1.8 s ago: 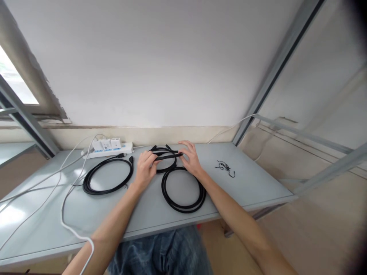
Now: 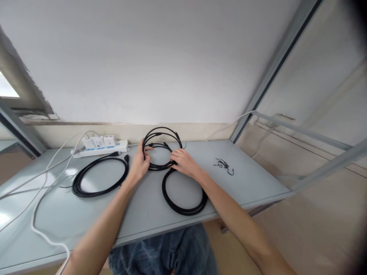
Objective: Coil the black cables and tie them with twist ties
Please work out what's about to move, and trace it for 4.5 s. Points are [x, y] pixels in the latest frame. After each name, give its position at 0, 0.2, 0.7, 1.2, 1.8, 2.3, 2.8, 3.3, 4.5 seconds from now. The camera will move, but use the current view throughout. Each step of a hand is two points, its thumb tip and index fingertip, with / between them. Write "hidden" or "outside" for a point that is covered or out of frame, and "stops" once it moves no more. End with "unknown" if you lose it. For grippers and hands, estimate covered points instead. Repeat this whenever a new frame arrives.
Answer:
coiled black cable: [162, 147] [162, 149] [162, 152] [159, 155] stops
left hand: [149, 155]/[144, 136] [151, 151]/[143, 137] [160, 165]/[168, 154] [158, 161]/[160, 164] [165, 165]/[169, 161] [165, 161]/[165, 162] stops
right hand: [168, 165]/[171, 164] [168, 165]/[170, 165] [169, 161]/[165, 154] [177, 150]/[185, 161] [171, 158]/[177, 162] [172, 158]/[173, 161] [173, 158]/[173, 160] [170, 156]/[173, 162] [173, 151]/[174, 160]

